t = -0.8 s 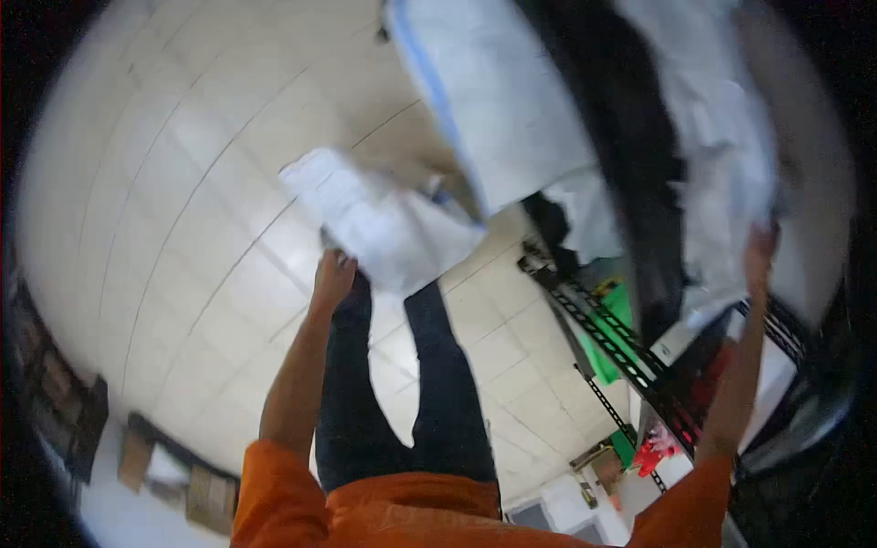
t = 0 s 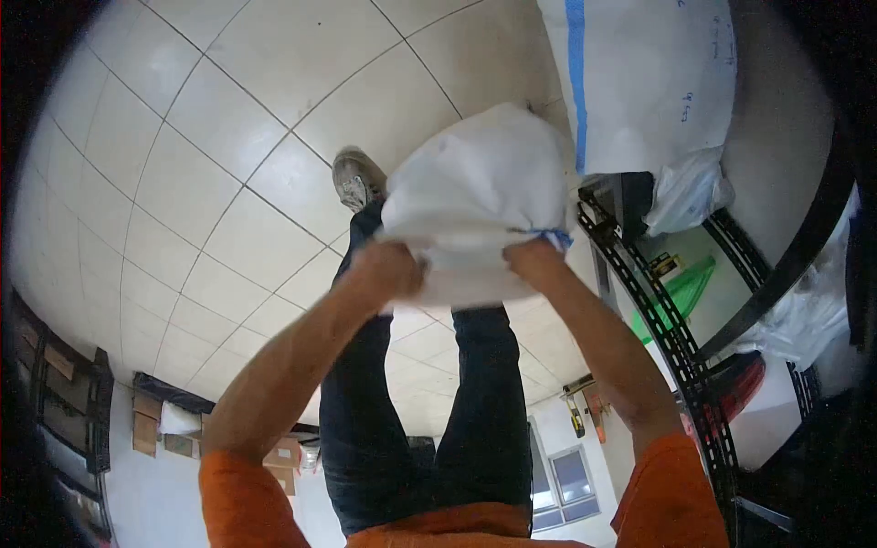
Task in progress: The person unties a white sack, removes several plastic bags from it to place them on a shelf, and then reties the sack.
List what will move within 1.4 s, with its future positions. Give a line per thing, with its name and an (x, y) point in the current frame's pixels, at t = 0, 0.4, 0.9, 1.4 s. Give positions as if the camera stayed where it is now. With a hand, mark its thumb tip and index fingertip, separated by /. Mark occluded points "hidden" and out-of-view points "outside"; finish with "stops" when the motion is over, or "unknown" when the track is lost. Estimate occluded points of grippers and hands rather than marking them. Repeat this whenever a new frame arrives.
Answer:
white woven sack with blue handwriting: (476, 203) (522, 217) (516, 237) (525, 227)
left hand: (430, 267)/(415, 261) (448, 297)/(439, 284) (555, 270)/(546, 259) (471, 133)/(446, 114)
right hand: (504, 263)/(509, 255) (537, 213)/(553, 190) (496, 274)/(507, 260) (484, 271)/(491, 266)

